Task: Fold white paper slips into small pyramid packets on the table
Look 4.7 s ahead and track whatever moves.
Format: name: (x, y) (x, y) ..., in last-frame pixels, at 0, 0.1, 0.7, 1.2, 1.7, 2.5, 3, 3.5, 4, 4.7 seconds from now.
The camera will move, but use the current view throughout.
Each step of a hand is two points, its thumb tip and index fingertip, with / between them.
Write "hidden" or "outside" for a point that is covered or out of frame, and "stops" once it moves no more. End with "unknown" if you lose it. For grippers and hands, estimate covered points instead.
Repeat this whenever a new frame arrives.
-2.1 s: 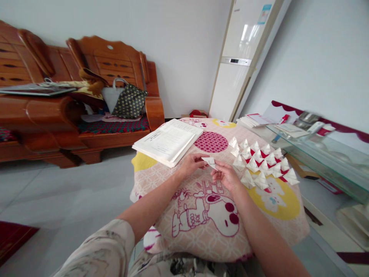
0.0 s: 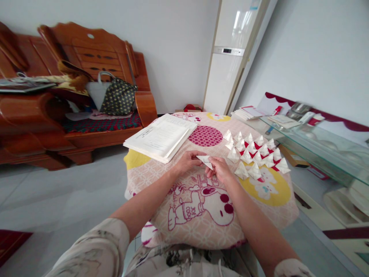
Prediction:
left hand: (204, 164)/(207, 156) (203, 164)/(207, 156) (201, 154)/(202, 158) (204, 158)/(205, 160) (207, 161)/(205, 166) (205, 158)/(200, 164) (206, 158)/(204, 167) (202, 156)/(198, 165) (207, 165)/(201, 170) (206, 168)/(205, 165)
right hand: (208, 158)/(205, 164) (208, 158)/(206, 164) (210, 155)/(206, 161) (210, 154)/(205, 161) (206, 160)/(206, 165) (207, 158)/(207, 166) (207, 161)/(209, 170) (203, 161)/(205, 170) (205, 165)/(210, 172) (206, 162)/(209, 170)

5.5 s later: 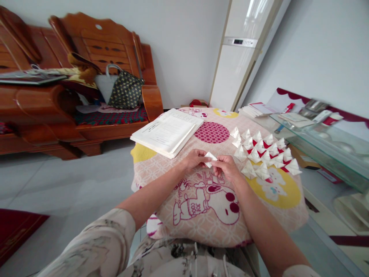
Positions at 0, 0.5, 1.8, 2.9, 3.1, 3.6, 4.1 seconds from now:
small folded white paper: (210, 158) (209, 159) (208, 169) stops
left hand: (213, 161)/(211, 162) (211, 154)/(207, 159) (207, 162)/(206, 164) (204, 168)/(204, 170) (203, 166)/(202, 168) (203, 165)/(199, 168) (202, 165)/(199, 168)
right hand: (210, 162)/(215, 168) (208, 165)/(211, 170) (215, 167)/(210, 169) (210, 168)/(211, 174) (212, 167)/(211, 171) (211, 165)/(212, 170) (211, 166)/(214, 169)

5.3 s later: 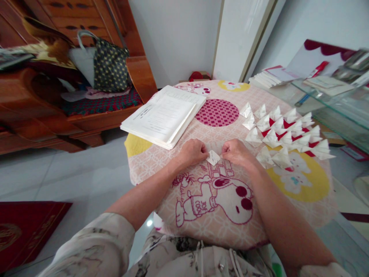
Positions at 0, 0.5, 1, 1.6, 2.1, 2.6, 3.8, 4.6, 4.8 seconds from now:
small folded white paper: (213, 158) (213, 158) (213, 158) (211, 157) (212, 159) (217, 147) (213, 160) (215, 154) (215, 154)
left hand: (205, 154)/(204, 155) (207, 153)/(204, 156) (209, 155)/(204, 156) (202, 154)/(207, 153) (211, 155)/(211, 151) (213, 147)/(213, 146) (211, 162)/(212, 162) (210, 155)/(208, 159) (210, 154)/(207, 159)
right hand: (225, 156)/(224, 157) (214, 155)/(217, 154) (215, 154)/(217, 154) (215, 155)/(217, 155) (215, 156)/(217, 156) (218, 147)/(227, 155) (217, 164)/(218, 169) (220, 157)/(221, 161) (220, 156)/(223, 160)

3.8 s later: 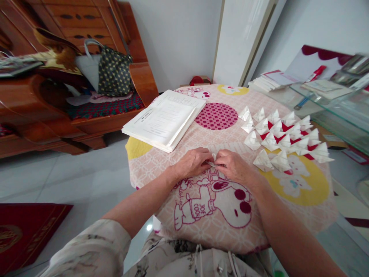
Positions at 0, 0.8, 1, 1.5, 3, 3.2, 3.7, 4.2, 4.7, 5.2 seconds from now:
small folded white paper: (212, 163) (214, 157) (214, 157) (213, 157) (214, 156) (216, 157) (214, 156) (215, 157) (217, 161) (219, 156)
left hand: (209, 164)/(211, 164) (209, 158)/(207, 162) (209, 157)/(206, 161) (209, 156)/(205, 159) (213, 157)/(205, 158) (212, 156)/(205, 157) (213, 156)/(205, 157) (212, 157)/(209, 154) (217, 159)/(211, 162) (217, 158)/(213, 163)
right hand: (215, 167)/(217, 172) (219, 160)/(220, 164) (219, 158)/(221, 163) (220, 158)/(222, 163) (222, 159)/(222, 163) (222, 159)/(223, 161) (218, 159)/(223, 161) (223, 156)/(225, 159) (216, 156)/(220, 163) (218, 156)/(224, 163)

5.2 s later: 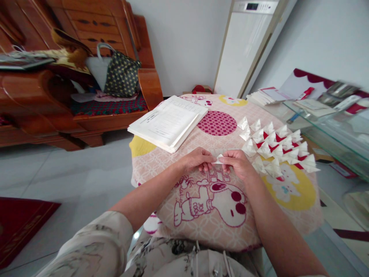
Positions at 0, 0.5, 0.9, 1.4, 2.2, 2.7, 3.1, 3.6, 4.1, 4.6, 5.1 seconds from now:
small folded white paper: (219, 159) (219, 157) (218, 158) (219, 157) (221, 149) (218, 151) (219, 149) (218, 139) (218, 141) stops
left hand: (217, 161)/(213, 166) (219, 159)/(214, 164) (219, 163)/(212, 165) (221, 159)/(212, 162) (226, 153)/(218, 156) (225, 152)/(220, 157) (224, 150)/(219, 154) (222, 135)/(218, 142) (216, 136)/(217, 142) (217, 139)/(215, 142) (217, 141)/(213, 142)
right hand: (219, 159)/(224, 166) (220, 157)/(225, 163) (217, 158)/(222, 164) (220, 156)/(225, 162) (226, 150)/(226, 161) (223, 150)/(224, 160) (222, 149)/(224, 158) (221, 141)/(221, 150) (221, 144)/(219, 151) (217, 147)/(218, 152) (224, 145)/(223, 144)

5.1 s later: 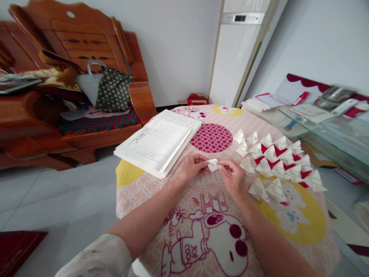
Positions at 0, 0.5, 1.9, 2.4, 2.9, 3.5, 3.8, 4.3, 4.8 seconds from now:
left hand: (212, 162)/(208, 162) (211, 166)/(210, 164) (213, 168)/(211, 168) (206, 166)/(209, 167) (207, 166)/(210, 168) (211, 166)/(213, 168) (212, 169)/(212, 168) (205, 169)/(211, 166) (211, 172)/(214, 166)
right hand: (220, 166)/(218, 164) (219, 167)/(217, 165) (220, 168)/(216, 168) (226, 169)/(217, 167) (217, 167)/(216, 170) (218, 168)/(215, 169) (217, 169)/(212, 170) (217, 170)/(213, 172) (219, 170)/(215, 171)

